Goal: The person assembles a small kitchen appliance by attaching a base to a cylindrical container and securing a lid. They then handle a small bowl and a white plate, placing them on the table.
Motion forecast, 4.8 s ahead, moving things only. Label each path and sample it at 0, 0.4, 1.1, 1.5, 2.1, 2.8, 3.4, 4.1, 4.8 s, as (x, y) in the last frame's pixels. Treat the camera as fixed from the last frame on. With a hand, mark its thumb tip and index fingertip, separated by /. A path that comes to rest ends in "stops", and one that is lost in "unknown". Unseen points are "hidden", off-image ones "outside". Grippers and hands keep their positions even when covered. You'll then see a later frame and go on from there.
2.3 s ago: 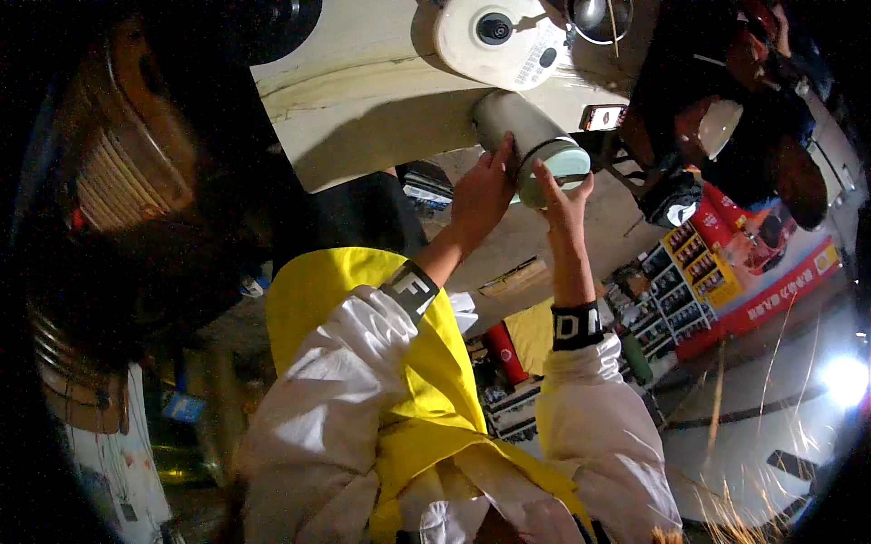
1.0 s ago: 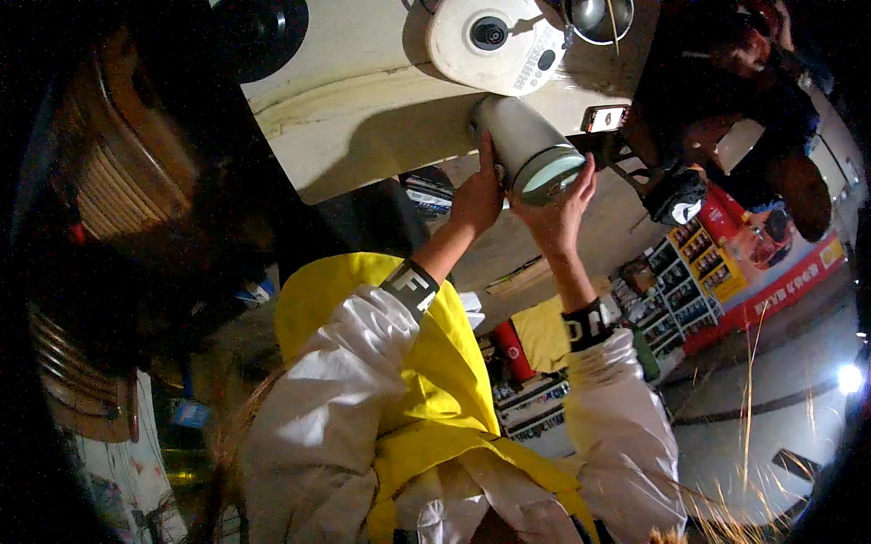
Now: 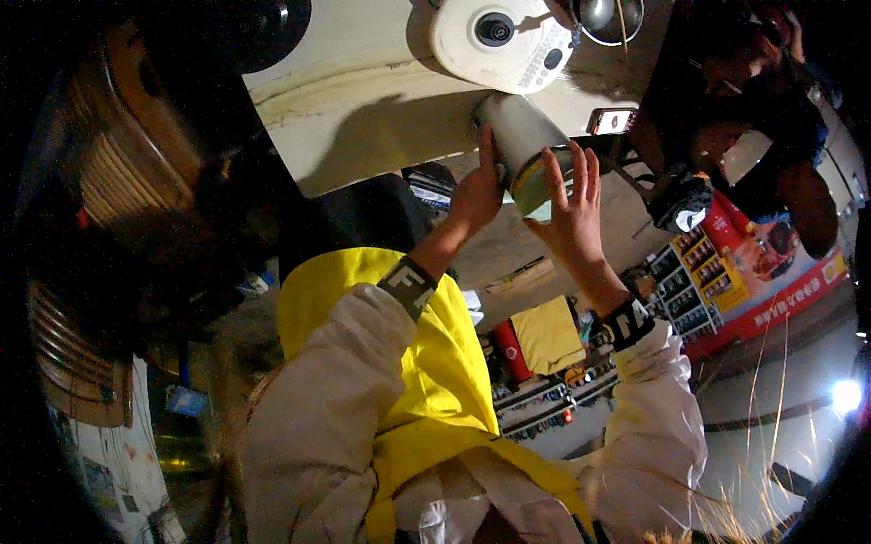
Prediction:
mint green thermos lid: (547, 186) (551, 177) (551, 185) (555, 173) (549, 176) (544, 182) (544, 173) (548, 166) (544, 178)
left hand: (503, 177)/(475, 127) (506, 178)/(478, 126) (500, 180)/(478, 127) (503, 175)/(477, 126) (505, 171)/(478, 123) (495, 172)/(473, 123) (499, 161)/(474, 117) (496, 159)/(472, 119) (477, 151)/(448, 116)
right hand: (532, 217)/(545, 151) (554, 197)/(511, 188) (534, 218)/(553, 150) (513, 193)/(595, 156) (555, 191)/(514, 183) (525, 213)/(557, 148) (568, 179)/(558, 165) (509, 169)/(590, 155) (522, 204)/(547, 141)

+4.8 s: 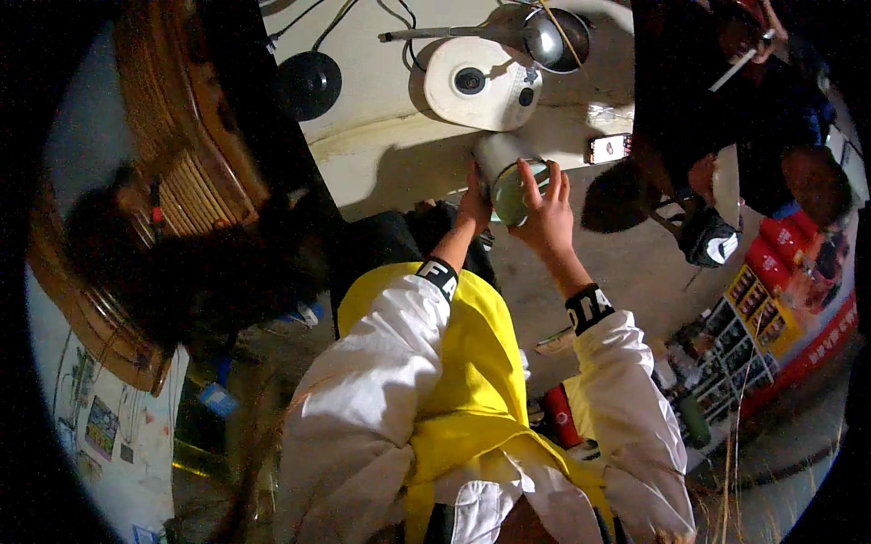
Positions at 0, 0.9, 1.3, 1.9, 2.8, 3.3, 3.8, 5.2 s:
left hand: (491, 191)/(466, 163) (338, 180)/(341, 177) (293, 210)/(295, 201) (368, 172)/(368, 154) outside outside outside outside
right hand: (518, 224)/(522, 161) (541, 47)/(566, 39) outside/(629, 1) outside outside (423, 71)/(403, 80) (423, 85)/(407, 93) (410, 84)/(399, 89)

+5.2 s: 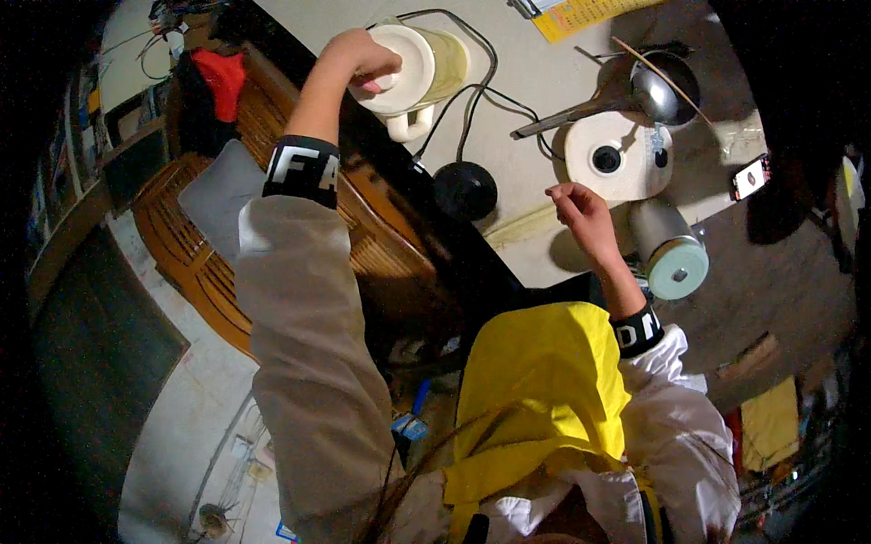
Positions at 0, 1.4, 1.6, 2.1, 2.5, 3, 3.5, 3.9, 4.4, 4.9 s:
round cream kettle lid: (391, 69) (405, 30) (402, 28) (594, 137) (620, 260) (616, 241) (645, 208) (666, 191) (656, 199) (647, 199)
glass kettle with cream handle: (425, 69) (407, 85) (404, 84) (564, 130) (603, 230) (608, 200) (616, 176) stops
round black kettle base with cord: (464, 192) (464, 192) (464, 192) (464, 192) (464, 192) (464, 192) (464, 192) (464, 192) (467, 192) (451, 155)
left hand: (391, 64)/(380, 71) (356, 26)/(385, 9) (364, 25)/outside (497, 103)/(516, 73) (570, 161)/(558, 150) (548, 135)/(547, 142) (499, 363)/(495, 329) (499, 355)/(496, 350) (480, 147)/(466, 140) (399, 96)/(406, 99)
right hand: (555, 192)/(548, 195) (446, 60)/(437, 93) (452, 48)/(445, 94) (607, 194)/(576, 202) (608, 297)/(590, 297) (610, 274)/(591, 275) (632, 248)/(604, 249) (658, 229)/(624, 229) (646, 234)/(623, 226) (638, 235)/(619, 226)

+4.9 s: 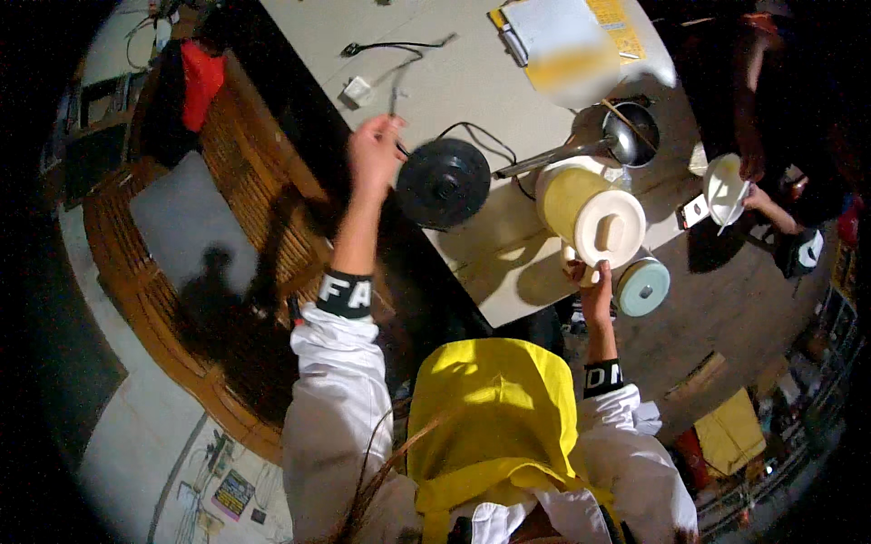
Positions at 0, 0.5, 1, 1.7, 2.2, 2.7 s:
round cream kettle lid: (610, 230) (606, 237) (605, 236) (598, 232) (483, 233) (469, 143)
glass kettle with cream handle: (580, 207) (577, 207) (578, 205) (577, 204) (495, 207) (476, 143)
white kettle base with control panel and cord: (572, 181) (572, 181) (572, 181) (572, 181) (518, 196) (512, 151)
round black kettle base with cord: (442, 182) (427, 65) (440, 69) stops
long metal ladle: (572, 151) (572, 151) (580, 148) (565, 113) stops
left hand: (398, 119)/(401, 124) (383, 26)/(388, 33) (530, 170)/(536, 150) (507, 171)/(511, 159) (406, 172)/(407, 183) (422, 86)/(430, 102)
right hand: (602, 262)/(583, 256) (601, 268)/(579, 264) (601, 266)/(574, 268) (592, 265)/(565, 267) (486, 266)/(474, 283) (478, 190)/(466, 211)

